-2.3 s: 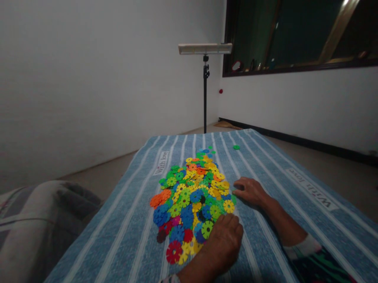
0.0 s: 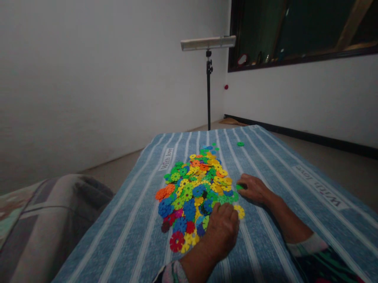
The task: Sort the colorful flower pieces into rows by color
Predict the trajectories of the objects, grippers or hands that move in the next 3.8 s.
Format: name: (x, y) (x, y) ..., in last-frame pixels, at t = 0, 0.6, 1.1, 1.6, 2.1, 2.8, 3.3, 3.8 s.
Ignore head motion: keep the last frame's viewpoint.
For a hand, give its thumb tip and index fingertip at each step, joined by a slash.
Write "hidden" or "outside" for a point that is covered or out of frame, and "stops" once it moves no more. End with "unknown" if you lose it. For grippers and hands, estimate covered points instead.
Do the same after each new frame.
left hand: (236, 221)/(237, 219) (223, 208)/(224, 213) (214, 198)/(213, 191) (221, 205)/(220, 199) (219, 202)/(216, 196) (218, 208)/(221, 204) (216, 207)/(220, 205) (219, 205)/(222, 206)

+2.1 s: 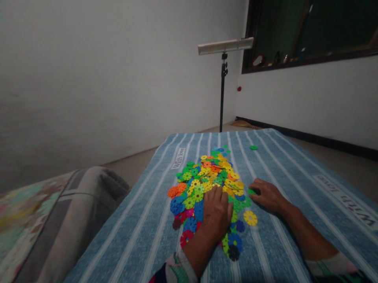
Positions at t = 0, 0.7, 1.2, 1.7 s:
left hand: (229, 205)/(227, 198) (229, 210)/(232, 207) stops

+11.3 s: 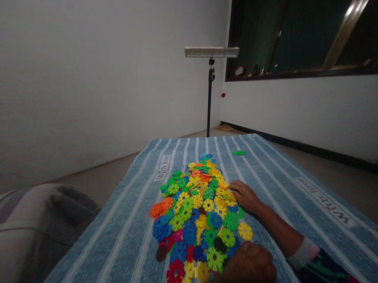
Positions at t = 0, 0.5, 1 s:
left hand: (276, 280)/(265, 271) outside/(265, 271) outside/(266, 273)
right hand: (233, 192)/(226, 192) (232, 226)/(227, 207) (233, 217)/(231, 211)

